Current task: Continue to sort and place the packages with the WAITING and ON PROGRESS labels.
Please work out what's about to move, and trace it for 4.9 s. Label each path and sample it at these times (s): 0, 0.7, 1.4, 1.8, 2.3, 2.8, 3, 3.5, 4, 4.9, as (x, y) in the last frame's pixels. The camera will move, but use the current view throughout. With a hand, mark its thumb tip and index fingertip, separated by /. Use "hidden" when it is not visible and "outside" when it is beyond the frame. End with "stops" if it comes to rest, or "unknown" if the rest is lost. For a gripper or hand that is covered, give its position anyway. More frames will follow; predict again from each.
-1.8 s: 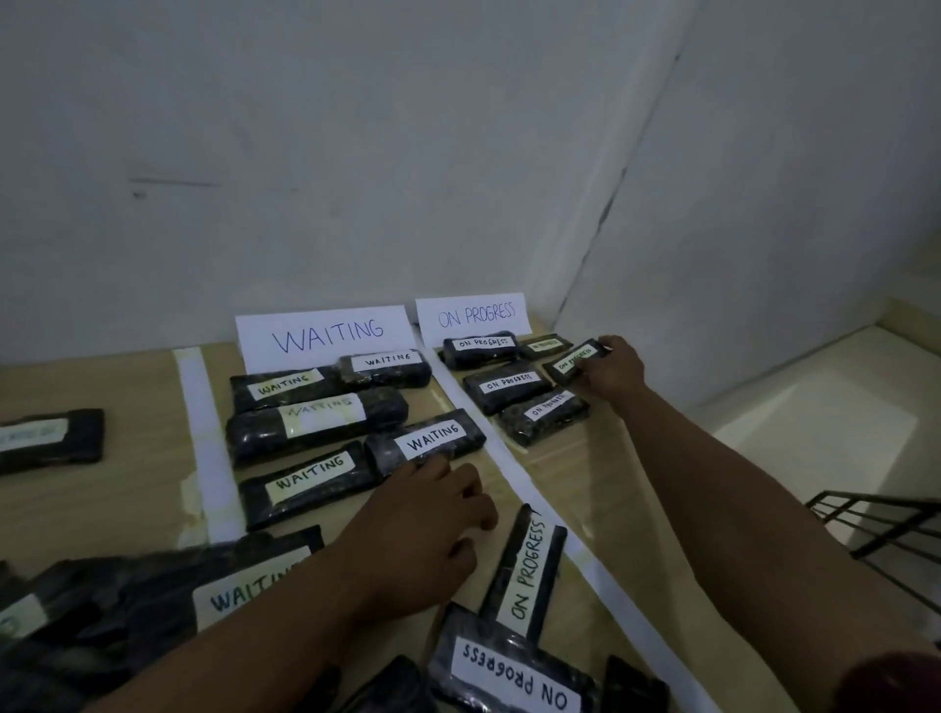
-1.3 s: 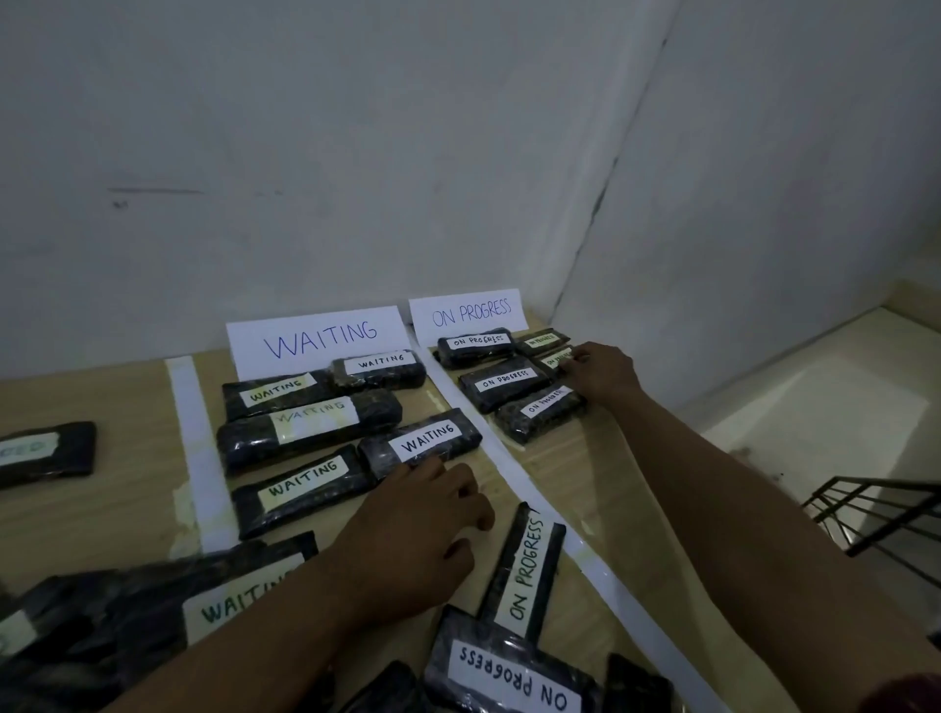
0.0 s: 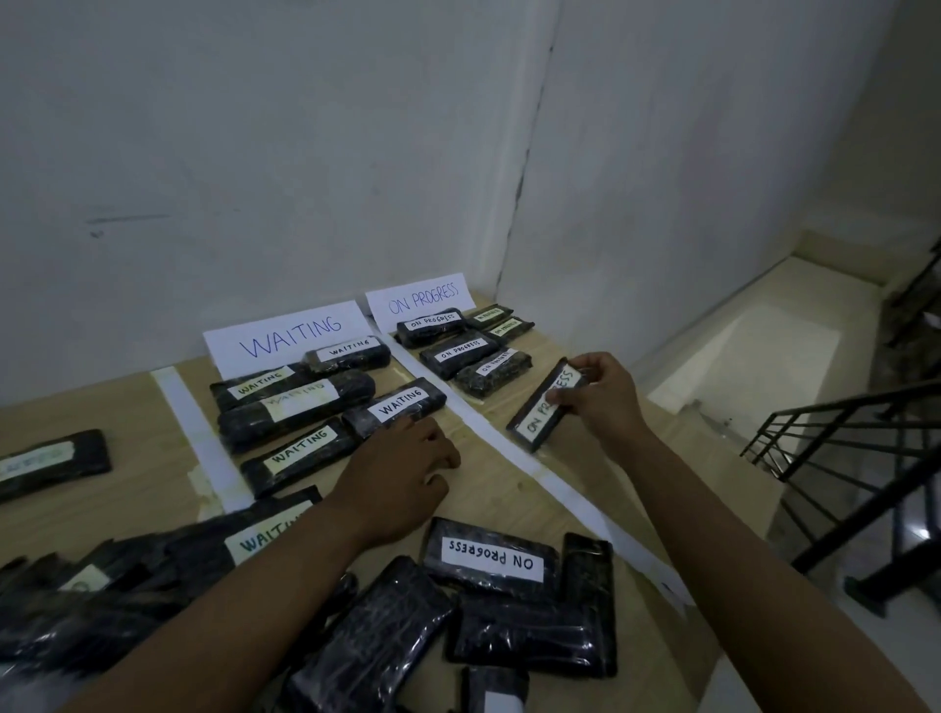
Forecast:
slim black ON PROGRESS package, pale label: (544, 404) (522, 401) stops
black ON PROGRESS package, white label: (493, 560) (493, 560) (510, 524) (569, 340) (564, 340) (563, 429) stops
glossy black WAITING package, white label: (529, 637) (529, 637) (529, 637) (529, 637) (529, 637) (529, 637) (529, 637) (523, 632) (517, 548) (516, 457)
left hand: (443, 470)/(460, 457) (444, 471)/(459, 458) (442, 473)/(454, 462) (441, 462)/(453, 461) (442, 462)/(458, 461) (445, 468)/(454, 465) (442, 472)/(453, 464) (442, 477)/(453, 465) (442, 473)/(449, 465) (427, 434)/(439, 434)
right hand: (546, 399)/(570, 371) (534, 384)/(543, 387) (512, 527)/(491, 493) (565, 349)/(575, 341) (571, 335)/(593, 322) (567, 423)/(592, 407) (569, 423)/(591, 408) (589, 658)/(563, 589) (575, 553)/(549, 547) (558, 431)/(564, 426)

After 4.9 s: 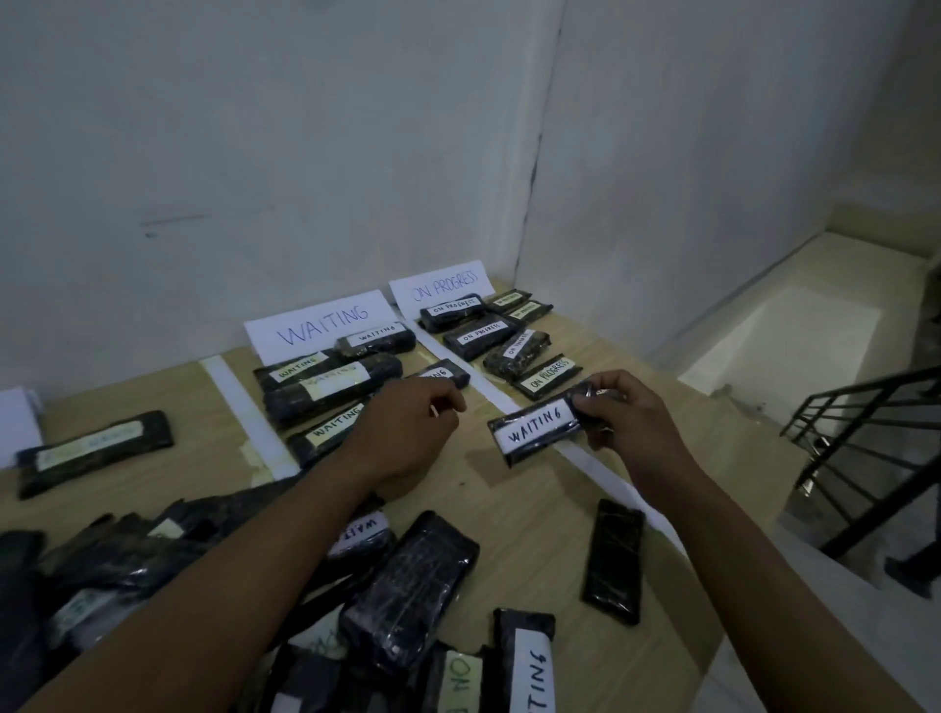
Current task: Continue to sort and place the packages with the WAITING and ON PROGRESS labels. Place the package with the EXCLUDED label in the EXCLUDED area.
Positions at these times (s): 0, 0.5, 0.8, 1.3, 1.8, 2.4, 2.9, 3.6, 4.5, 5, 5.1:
glossy black WAITING package, white label: (538, 426) (448, 414) stops
thick black EXCLUDED package, white label: (410, 588) (410, 588) (410, 588) (421, 536) (430, 504) (441, 499) (253, 422) (125, 464) (103, 485) stops
left hand: (454, 406)/(466, 406) (369, 538)/(385, 476) (352, 553)/(371, 473) (342, 554)/(362, 481) (339, 558)/(358, 479) (333, 557)/(350, 485) (92, 569)/(121, 519) outside/(1, 558) (12, 558)/outside outside outside
right hand: (577, 400)/(583, 394) (465, 376)/(473, 382) (459, 420)/(461, 393) (462, 538)/(421, 509) (459, 452)/(425, 475) (473, 514)/(416, 490) (244, 464)/(244, 353) (100, 459)/(156, 418) (119, 513)/(103, 450) (117, 518)/(106, 463) (118, 518)/(109, 462)

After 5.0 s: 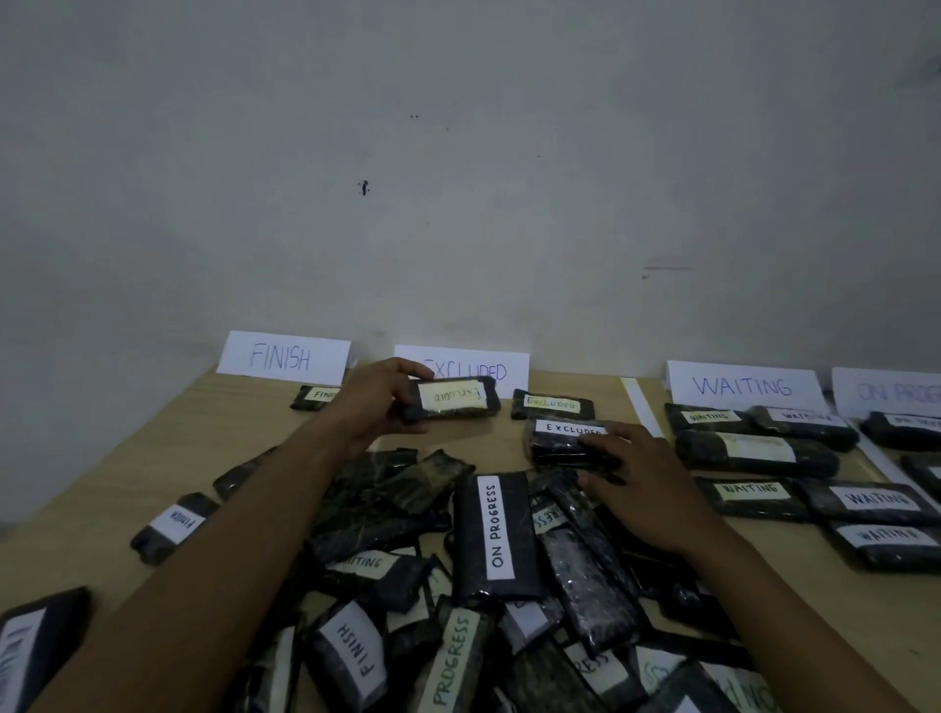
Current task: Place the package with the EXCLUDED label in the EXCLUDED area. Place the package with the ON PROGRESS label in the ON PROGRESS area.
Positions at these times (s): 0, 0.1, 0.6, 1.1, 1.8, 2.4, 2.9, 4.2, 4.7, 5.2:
flat black EXCLUDED package, yellow label: (450, 397) (455, 407) (456, 411) (417, 383) (463, 440) (463, 432) (464, 426) (510, 439) (510, 439) hidden
wide black ON PROGRESS package, white label: (496, 534) (496, 534) (496, 534) (496, 534) (496, 534) (496, 534) (496, 534) outside outside outside
left hand: (406, 400)/(432, 382) (407, 414)/(436, 391) (430, 428)/(425, 404) (432, 395)/(426, 381) (451, 429)/(425, 417) (467, 434)/(471, 406) (472, 436)/(478, 399) (775, 589)/(776, 563) outside outside
right hand: (577, 469)/(577, 428) (577, 470)/(579, 428) (578, 470)/(580, 428) (579, 473)/(579, 429) (579, 471)/(581, 427) (578, 471)/(580, 428) (579, 472)/(580, 429) outside outside outside

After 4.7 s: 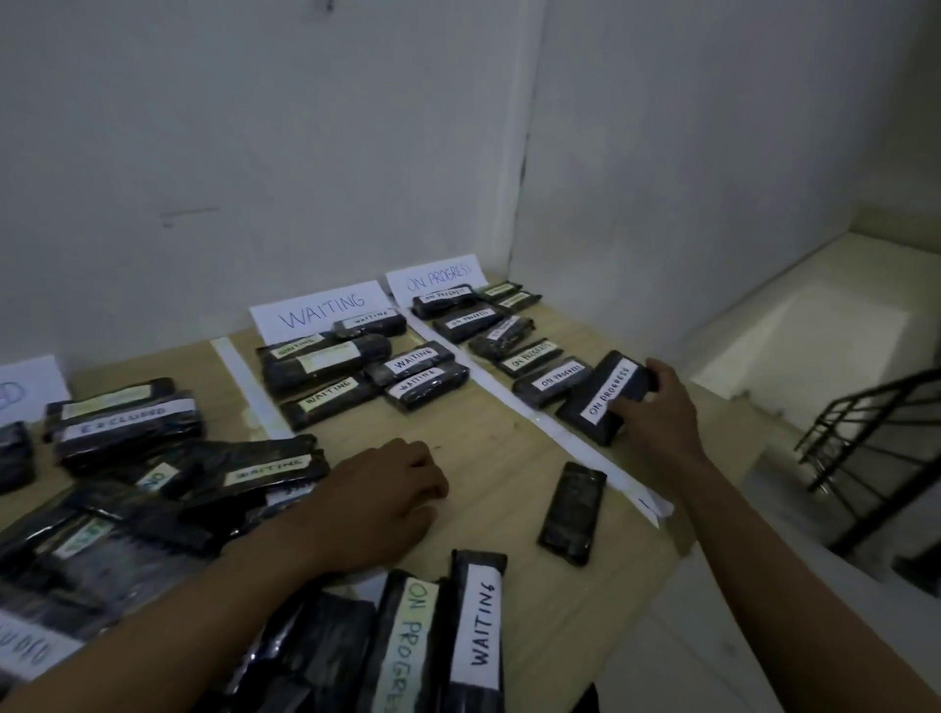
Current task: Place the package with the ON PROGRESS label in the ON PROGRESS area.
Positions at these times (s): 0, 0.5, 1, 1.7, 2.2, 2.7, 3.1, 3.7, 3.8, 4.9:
wide black ON PROGRESS package, white label: (606, 395) (590, 405) stops
small black ON PROGRESS package, green lettering: (572, 512) (572, 512) (570, 521) (594, 443) (610, 407) (581, 305) (546, 305) hidden hidden (539, 320)
left hand: (443, 504)/(450, 488) (443, 508)/(457, 483) (439, 516)/(452, 488) (433, 516)/(451, 491) (450, 503)/(460, 491) (477, 442)/(489, 424) (478, 441)/(487, 417) (477, 441)/(485, 419) (477, 442)/(484, 420) (462, 440)/(466, 428)
right hand: (617, 400)/(641, 364) (603, 414)/(608, 401) (605, 524)/(555, 489) (603, 454)/(595, 434) (617, 420)/(606, 414) (579, 319)/(603, 265) (542, 305)/(565, 292) (505, 340)/(495, 320) (499, 339)/(493, 320) (495, 342)/(490, 343)

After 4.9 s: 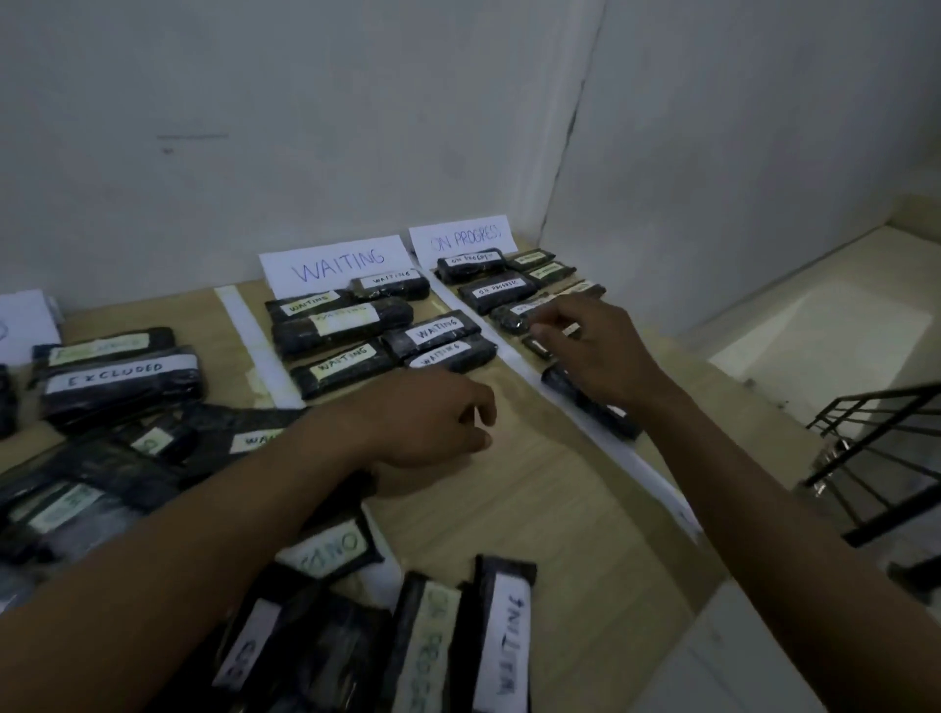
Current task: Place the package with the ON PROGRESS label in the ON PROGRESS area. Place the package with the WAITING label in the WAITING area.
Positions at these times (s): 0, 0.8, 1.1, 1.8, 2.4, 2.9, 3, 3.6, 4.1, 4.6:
long black WAITING package, white label: (501, 639) (537, 581) (484, 379) (478, 397) stops
long black ON PROGRESS package, green-lettered yellow label: (426, 647) (426, 647) (426, 647) (426, 647) (535, 538) (732, 434) (724, 439) (687, 453) (676, 477) (676, 477)
left hand: (495, 431)/(499, 415) (281, 544)/(304, 456) (266, 537)/(286, 469) (261, 552)/(290, 468) (325, 558)/(338, 504) (521, 544)/(539, 500) (515, 561)/(525, 510) (485, 579)/(503, 525) (286, 609)/(318, 550) (211, 621)/(243, 576)
right hand: (538, 322)/(531, 322) (557, 609)/(512, 556) (496, 396)/(475, 358) (436, 642)/(413, 532) (526, 522)/(523, 485) (726, 436)/(760, 391) (710, 431)/(782, 381) (676, 438)/(702, 426) (413, 607)/(410, 586) (382, 703)/(274, 613)

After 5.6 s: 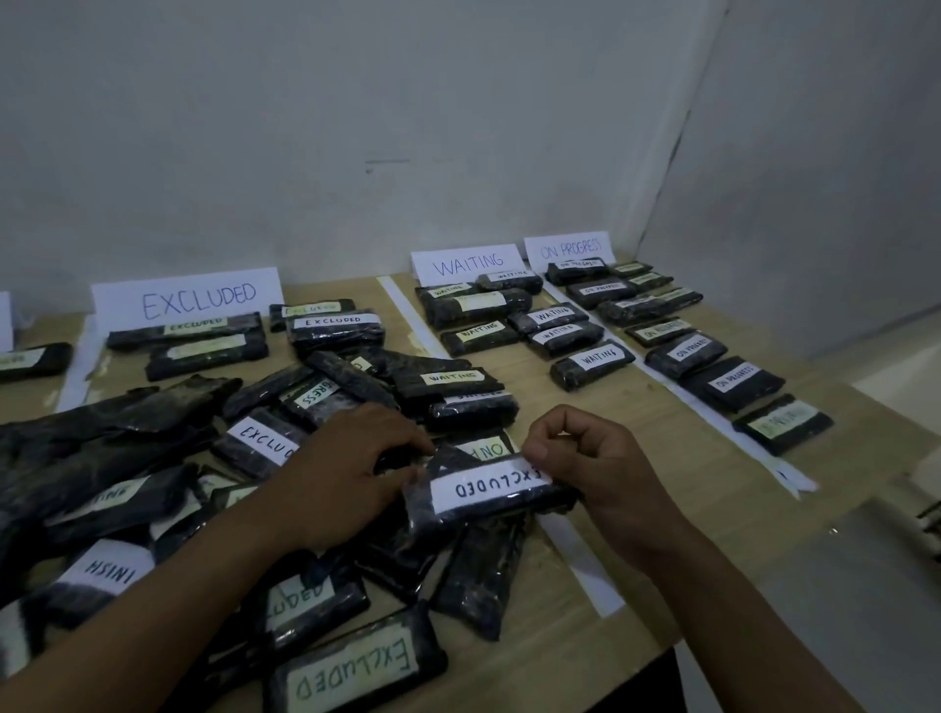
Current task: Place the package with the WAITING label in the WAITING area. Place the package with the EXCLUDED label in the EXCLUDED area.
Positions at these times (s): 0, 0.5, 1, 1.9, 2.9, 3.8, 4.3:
long glossy black EXCLUDED package, white label: (490, 488) (568, 438) (472, 384) (307, 259) (333, 324) (330, 345) (322, 346)
left hand: (425, 470)/(437, 449) (429, 466)/(439, 447) (425, 446)/(428, 437) (269, 369)/(274, 361) (300, 391)/(301, 372) (270, 416)/(282, 388) (270, 415)/(279, 391)
right hand: (522, 451)/(529, 455) (562, 484)/(530, 435) (478, 381)/(476, 318) (314, 250)/(331, 252) (361, 329)/(359, 308) (364, 339)/(354, 328) (360, 360)/(355, 337)

